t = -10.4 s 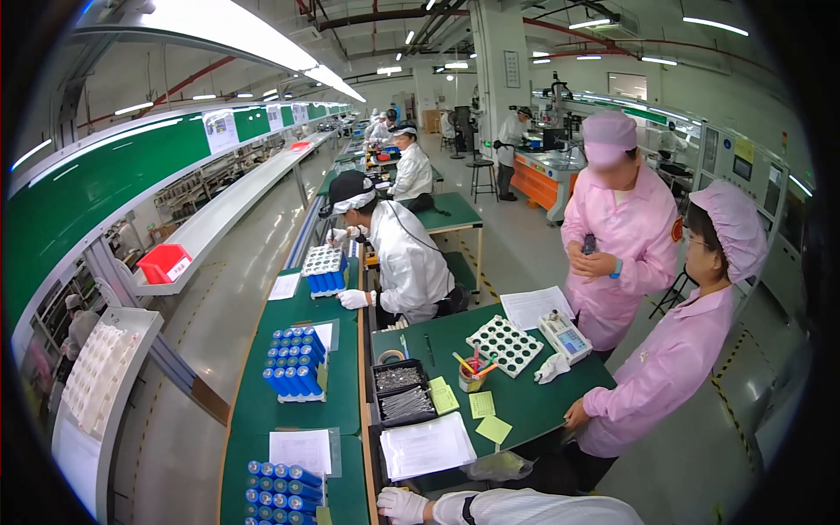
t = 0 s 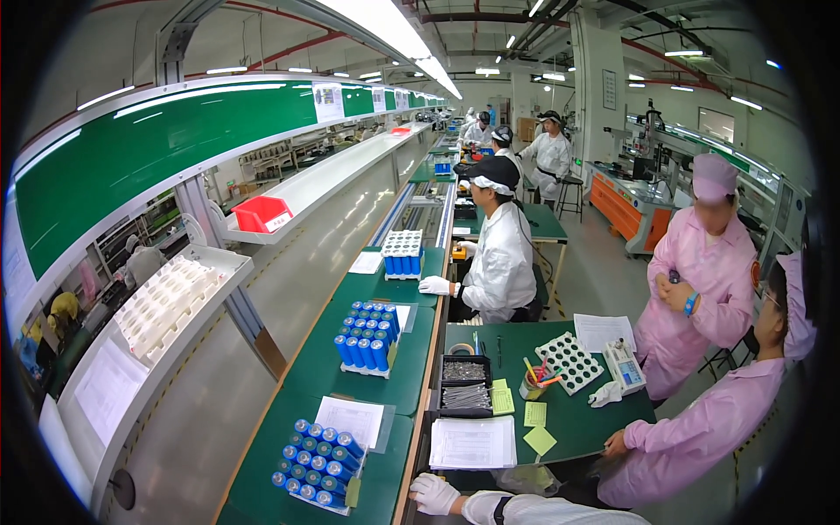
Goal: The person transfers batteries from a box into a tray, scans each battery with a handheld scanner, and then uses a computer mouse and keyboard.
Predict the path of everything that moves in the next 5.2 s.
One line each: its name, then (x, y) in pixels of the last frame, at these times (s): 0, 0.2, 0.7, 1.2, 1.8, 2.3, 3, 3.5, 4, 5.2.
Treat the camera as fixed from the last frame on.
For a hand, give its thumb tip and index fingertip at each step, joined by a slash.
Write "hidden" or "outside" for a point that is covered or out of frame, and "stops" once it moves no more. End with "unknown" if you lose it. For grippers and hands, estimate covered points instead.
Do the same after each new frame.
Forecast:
black handheld barcode scanner: hidden hidden hidden (332, 523) (339, 496) (356, 482) (323, 505) stops
right hand: (417, 502)/(412, 496) (416, 502)/(411, 495) (417, 503)/(412, 498) (420, 500)/(415, 494) (368, 519)/(359, 501) (381, 504)/(374, 484) outside outside outside outside

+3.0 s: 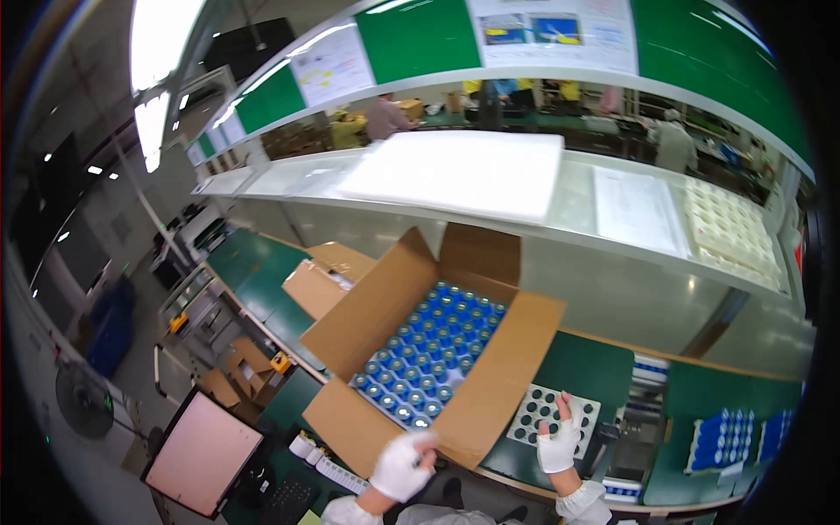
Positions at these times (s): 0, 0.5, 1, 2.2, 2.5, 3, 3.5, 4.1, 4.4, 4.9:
open cardboard box of blue batteries: (427, 352) (438, 355) (445, 360) (443, 362) (446, 361) (437, 356) (419, 344) (366, 316) (360, 310) (376, 332)
closed taped cardboard box: (325, 278) (325, 278) (322, 290) (310, 291) (310, 291) (313, 290) (312, 286) (282, 270) stops
left hand: (433, 456)/(435, 442) (403, 406)/(373, 407) (347, 355)/(339, 331) (281, 348)/(266, 333) (342, 343)/(327, 325) (293, 334)/(282, 321) (290, 334)/(282, 325) (321, 362)/(317, 346) (360, 385)/(347, 379) (400, 416)/(387, 413)
right hand: (541, 429)/(557, 401) (486, 373)/(516, 349) (506, 373)/(534, 339) (509, 384)/(534, 343) (507, 385)/(534, 345) (495, 385)/(522, 339) (474, 359)/(498, 319) (397, 329)/(429, 309) (396, 325)/(429, 303) (432, 350)/(429, 349)

